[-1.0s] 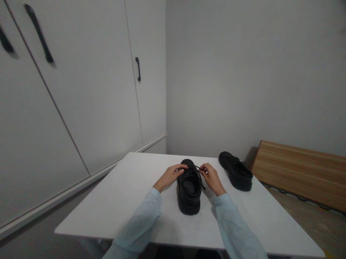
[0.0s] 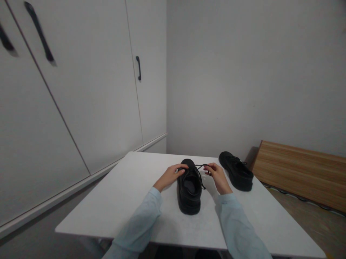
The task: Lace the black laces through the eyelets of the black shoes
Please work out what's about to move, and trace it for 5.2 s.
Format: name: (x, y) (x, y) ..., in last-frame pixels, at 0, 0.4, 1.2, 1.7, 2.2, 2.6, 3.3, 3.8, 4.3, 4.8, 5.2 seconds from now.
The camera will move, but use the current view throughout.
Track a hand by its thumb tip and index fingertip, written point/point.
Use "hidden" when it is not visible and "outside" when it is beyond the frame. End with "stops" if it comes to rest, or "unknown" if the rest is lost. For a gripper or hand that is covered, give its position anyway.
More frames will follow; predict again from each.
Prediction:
black shoelace: (199, 168) (200, 168) (199, 166) (198, 172) (198, 172) (194, 170) (194, 170) (194, 170) (193, 169) stops
left hand: (185, 170)/(189, 168) (185, 170)/(189, 168) (185, 170)/(188, 168) (183, 168)/(185, 165) (184, 169)/(183, 169) (183, 168)/(183, 169) (185, 169)/(182, 165) (183, 167)/(179, 160) (184, 171)/(182, 168) (179, 162)/(178, 164) (179, 161)/(177, 163)
right hand: (205, 166)/(206, 167) (209, 162)/(209, 165) (213, 162)/(214, 163) (206, 171)/(204, 159) (192, 178)/(193, 165) stops

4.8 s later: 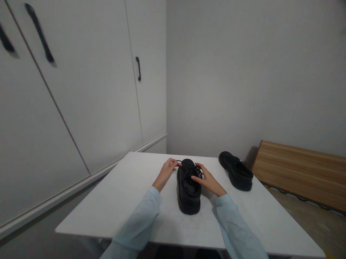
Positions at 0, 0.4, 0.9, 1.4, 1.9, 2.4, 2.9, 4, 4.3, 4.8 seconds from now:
black shoelace: (190, 168) (190, 168) (190, 168) (191, 168) (187, 167) (183, 164) (181, 161) (186, 160) (192, 168) (194, 171)
left hand: (179, 162)/(178, 164) (178, 161)/(177, 164) (182, 169)/(181, 168) (180, 169)/(180, 169) (177, 163)/(176, 165) (175, 159)/(175, 161) (172, 157)/(171, 158) (184, 165)/(186, 163) (191, 173)/(194, 171) (193, 176)/(194, 172)
right hand: (192, 176)/(194, 164) (192, 177)/(194, 164) (192, 177)/(194, 164) (192, 177)/(194, 164) (192, 177)/(194, 164) (192, 176)/(194, 164) (193, 176)/(194, 164) (192, 177)/(195, 159) (191, 176)/(192, 160) (191, 174)/(190, 173)

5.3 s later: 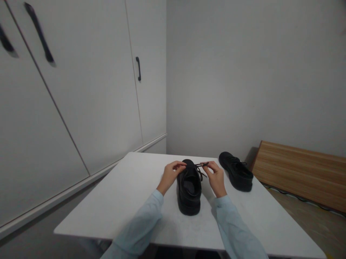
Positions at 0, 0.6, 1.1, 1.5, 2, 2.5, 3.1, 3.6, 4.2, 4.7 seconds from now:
black shoelace: (201, 167) (205, 165) (200, 167) (199, 166) (197, 168) (192, 165) (191, 167) (189, 168) (180, 166) (177, 162)
left hand: (185, 167)/(186, 165) (180, 169)/(181, 168) (181, 169)/(182, 168) (181, 168)/(181, 168) (180, 167)/(180, 168) (178, 162)/(177, 164) (181, 166)/(180, 167) (178, 171)/(179, 168) (172, 165)/(170, 164) (175, 160)/(171, 162)
right hand: (203, 165)/(201, 165) (222, 161)/(221, 163) (200, 167)/(199, 165) (199, 169)/(198, 161) (193, 173)/(192, 166) stops

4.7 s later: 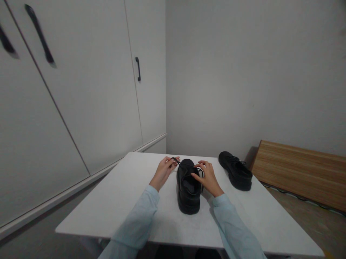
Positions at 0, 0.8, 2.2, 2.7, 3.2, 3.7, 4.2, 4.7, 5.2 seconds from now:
black shoelace: (177, 162) (176, 165) (172, 162) (165, 160) (159, 160) (158, 160) (174, 177) (173, 184) (171, 186)
left hand: (175, 160)/(171, 161) (178, 162)/(174, 163) (171, 160)/(171, 161) (164, 154)/(164, 156) (160, 153)/(159, 155) (159, 153)/(158, 155) (178, 165)/(178, 167) (177, 176)/(175, 174) (169, 187)/(173, 175)

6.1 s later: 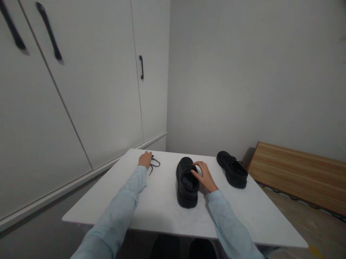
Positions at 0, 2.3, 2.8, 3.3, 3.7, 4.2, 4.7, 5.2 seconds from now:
black shoelace: (154, 162) (147, 160) stops

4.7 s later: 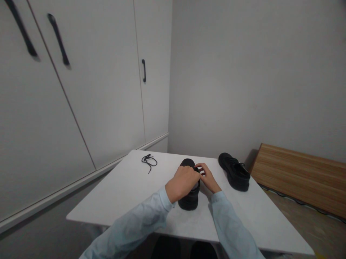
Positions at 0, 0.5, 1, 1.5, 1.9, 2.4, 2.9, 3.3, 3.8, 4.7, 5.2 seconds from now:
gray insole: (195, 186) (193, 184) (194, 185) (193, 189) (193, 187) (195, 187) (196, 188) (189, 186) (169, 168) (150, 164) (148, 161)
left hand: (195, 178)/(195, 180) (191, 183)/(194, 181) (190, 192)/(193, 190) (190, 198)/(195, 199) (185, 173)/(184, 179) (192, 183)/(185, 180) (189, 181)/(184, 176) (183, 183)/(180, 172) (164, 168)/(165, 163) (144, 166)/(142, 163) (162, 162)/(160, 156)

